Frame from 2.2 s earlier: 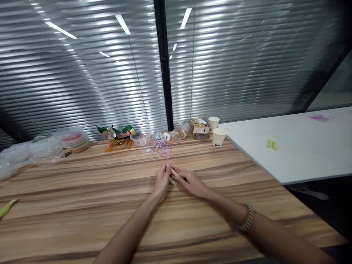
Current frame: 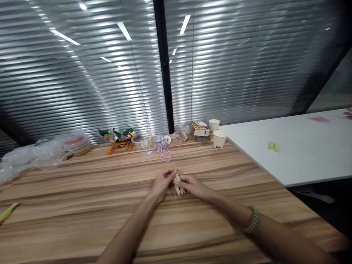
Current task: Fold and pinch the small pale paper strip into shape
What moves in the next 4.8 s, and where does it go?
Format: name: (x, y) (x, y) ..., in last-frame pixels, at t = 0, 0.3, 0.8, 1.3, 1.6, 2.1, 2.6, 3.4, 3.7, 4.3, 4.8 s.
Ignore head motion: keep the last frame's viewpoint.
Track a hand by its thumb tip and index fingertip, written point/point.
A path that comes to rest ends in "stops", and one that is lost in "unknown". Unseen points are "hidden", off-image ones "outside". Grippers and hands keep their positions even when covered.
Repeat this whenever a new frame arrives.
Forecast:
right hand: (175, 181)/(180, 191) (175, 182)/(180, 191) (174, 184)/(179, 192) (174, 185)/(178, 192) (174, 185)/(178, 192) (174, 186)/(178, 192) (174, 187)/(178, 192) stops

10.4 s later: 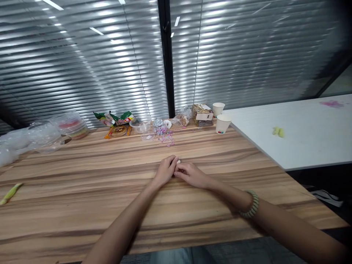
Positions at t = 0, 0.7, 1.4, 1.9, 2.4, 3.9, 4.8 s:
left hand: (178, 157)/(176, 167) (178, 158)/(176, 167) (178, 158)/(176, 168) (178, 158)/(177, 167) (178, 158)/(177, 167) (178, 157)/(178, 166) (173, 152)/(174, 151)

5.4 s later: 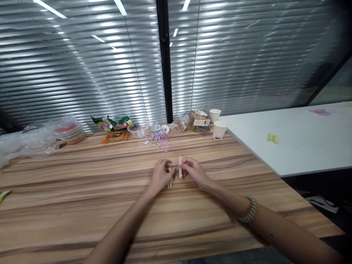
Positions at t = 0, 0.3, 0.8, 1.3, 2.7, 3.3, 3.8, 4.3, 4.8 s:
bundle of small pale flat strips: (180, 168) (180, 168) (173, 174) (172, 174) (180, 164) (184, 163) (185, 162) (187, 163) (186, 166)
left hand: (175, 168)/(173, 163) (175, 169)/(177, 170) (171, 159)/(170, 156) (172, 160)/(171, 161) (176, 163)/(175, 165) (181, 167)/(178, 167) (180, 167)/(178, 164) (180, 166)/(179, 168) (176, 164)/(179, 163)
right hand: (178, 165)/(182, 168) (178, 164)/(182, 164) (174, 172)/(173, 168) (173, 172)/(173, 181) (178, 163)/(178, 168) (178, 166)/(178, 167) (179, 163)/(179, 165) (180, 162)/(181, 165) (178, 168)/(175, 169)

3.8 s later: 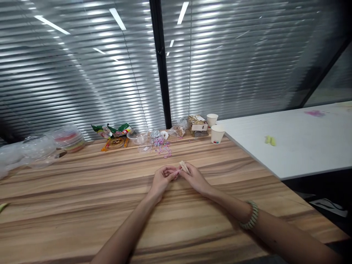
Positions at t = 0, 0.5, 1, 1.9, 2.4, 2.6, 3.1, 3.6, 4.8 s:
bundle of small pale flat strips: (185, 168) (186, 168) (185, 172) (177, 175) (182, 167) (182, 166) (176, 173) (179, 165) (176, 170)
left hand: (179, 173)/(177, 170) (180, 172)/(179, 174) (175, 169)/(179, 169) (181, 179)/(178, 170) (180, 173)/(184, 178) (184, 181)/(188, 182) (172, 166)/(173, 172) (173, 166)/(174, 163) (177, 171)/(176, 169)
right hand: (179, 169)/(179, 171) (179, 168)/(181, 171) (178, 173)/(175, 175) (178, 176)/(175, 175) (185, 168)/(183, 167) (185, 166)/(183, 167) (181, 173)/(179, 176) (184, 164)/(183, 163) (179, 170)/(175, 171)

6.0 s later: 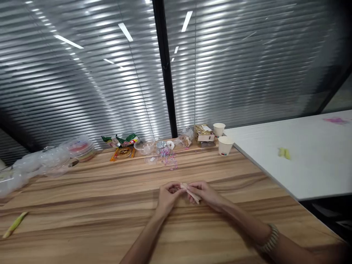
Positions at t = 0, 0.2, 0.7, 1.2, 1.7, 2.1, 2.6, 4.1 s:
bundle of small pale flat strips: (190, 193) (191, 193) (191, 196) (191, 201) (191, 200) (188, 190) (189, 183) (182, 198)
left hand: (186, 189)/(183, 185) (185, 189)/(184, 181) (188, 194)/(185, 185) (186, 192)/(184, 188) (185, 189)/(185, 186) (185, 187)/(188, 182) (189, 190)/(191, 191) (173, 178)/(177, 176)
right hand: (188, 187)/(187, 195) (186, 190)/(191, 199) (187, 193)/(185, 197) (187, 196)/(190, 206) (184, 195)/(191, 207) (187, 189)/(183, 194) (189, 182)/(190, 193) (183, 199)/(177, 199)

